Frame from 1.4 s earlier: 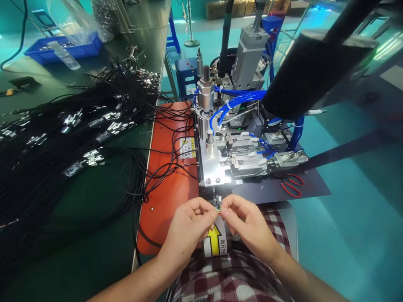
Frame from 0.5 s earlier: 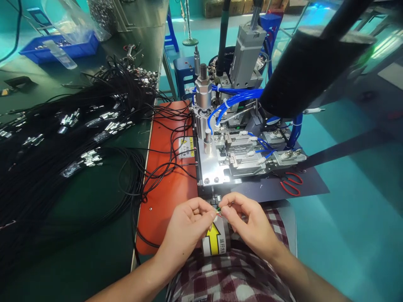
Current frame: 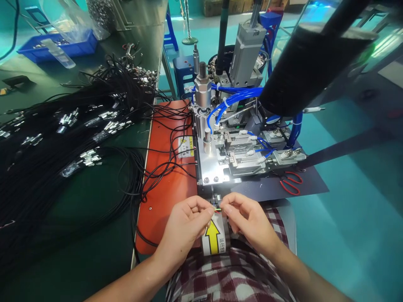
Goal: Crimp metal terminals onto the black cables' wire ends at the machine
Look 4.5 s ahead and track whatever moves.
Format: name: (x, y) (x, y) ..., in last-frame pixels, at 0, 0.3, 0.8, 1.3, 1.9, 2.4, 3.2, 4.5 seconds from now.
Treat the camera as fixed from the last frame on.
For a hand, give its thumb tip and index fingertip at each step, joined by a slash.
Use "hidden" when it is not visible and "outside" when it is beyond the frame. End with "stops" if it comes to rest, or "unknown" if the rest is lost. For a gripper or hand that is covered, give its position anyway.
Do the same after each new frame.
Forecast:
black cable with stripped wire ends: (142, 236) (142, 235) (143, 234) (143, 234) (143, 235) (143, 235) (141, 237) (145, 227)
left hand: (218, 206)/(213, 215) (222, 212)/(216, 217) (222, 211)/(216, 217) (219, 208)/(214, 215) (220, 210)/(215, 218) (220, 212)/(216, 219) (217, 213)/(220, 216) (204, 206)/(216, 198)
right hand: (220, 206)/(222, 213) (221, 207)/(224, 215) (218, 209)/(222, 214) (219, 210)/(222, 216) (220, 209)/(223, 214) (223, 210)/(224, 217) (225, 206)/(227, 215) (223, 193)/(225, 200)

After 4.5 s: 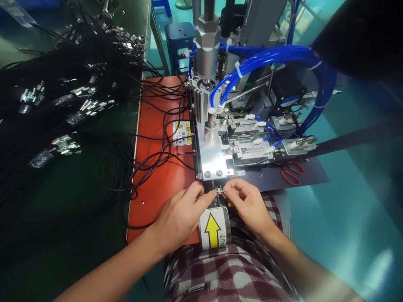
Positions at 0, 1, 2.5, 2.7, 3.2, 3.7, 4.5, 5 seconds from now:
right hand: (224, 187)/(226, 194) (222, 187)/(227, 198) (226, 188)/(225, 194) (227, 188)/(225, 194) (225, 185)/(223, 191) (225, 186)/(224, 192) (225, 187)/(224, 192) (228, 196)/(226, 200)

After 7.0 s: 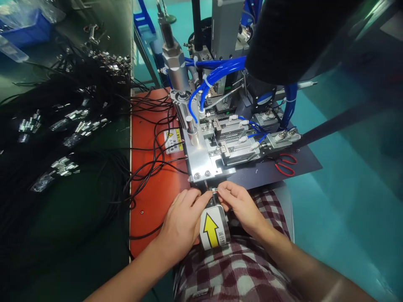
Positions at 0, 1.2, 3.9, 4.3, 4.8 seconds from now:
black cable with stripped wire ends: (137, 237) (136, 233) (150, 194) stops
black cable with stripped wire ends: hidden hidden (27, 278) (120, 269) (127, 251)
left hand: (201, 206)/(211, 194) (183, 226)/(183, 200) (140, 258)/(160, 240) (199, 243)/(209, 220) (217, 222)/(222, 217)
right hand: (217, 185)/(221, 197) (217, 185)/(220, 195) (224, 234)/(210, 242) (221, 217)/(225, 240) (222, 210)/(222, 219)

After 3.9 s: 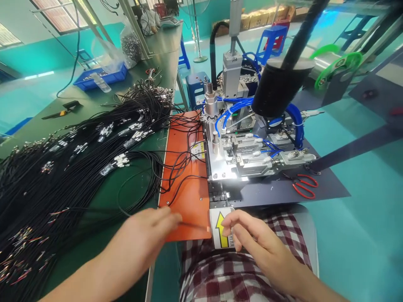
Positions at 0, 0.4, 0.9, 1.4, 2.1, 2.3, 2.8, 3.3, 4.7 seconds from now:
black cable with stripped wire ends: (120, 210) (162, 223) (165, 216) (166, 217) (168, 216) (169, 213) (169, 214) (169, 213) (166, 215)
left hand: (173, 222)/(185, 217) (215, 224)/(224, 210) (230, 213)/(235, 211) (232, 213)/(230, 219) (231, 208)/(228, 209) (232, 208)/(229, 202) (227, 207)/(231, 212) (229, 204)/(231, 200) (229, 204)/(229, 210)
right hand: (236, 220)/(224, 227) (234, 208)/(236, 228) (235, 204)/(235, 213) (232, 205)/(234, 212) (231, 209)/(231, 218) (233, 207)/(233, 214) (239, 206)/(240, 214) (233, 206)/(234, 215) (233, 204)/(232, 205)

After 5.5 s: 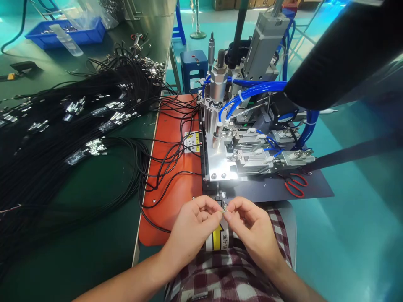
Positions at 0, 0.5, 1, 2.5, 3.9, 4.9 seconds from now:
left hand: (225, 213)/(221, 216) (227, 213)/(221, 216) (226, 215)/(223, 216) (232, 223)/(225, 225) (226, 211)/(222, 217) (226, 214)/(224, 219)

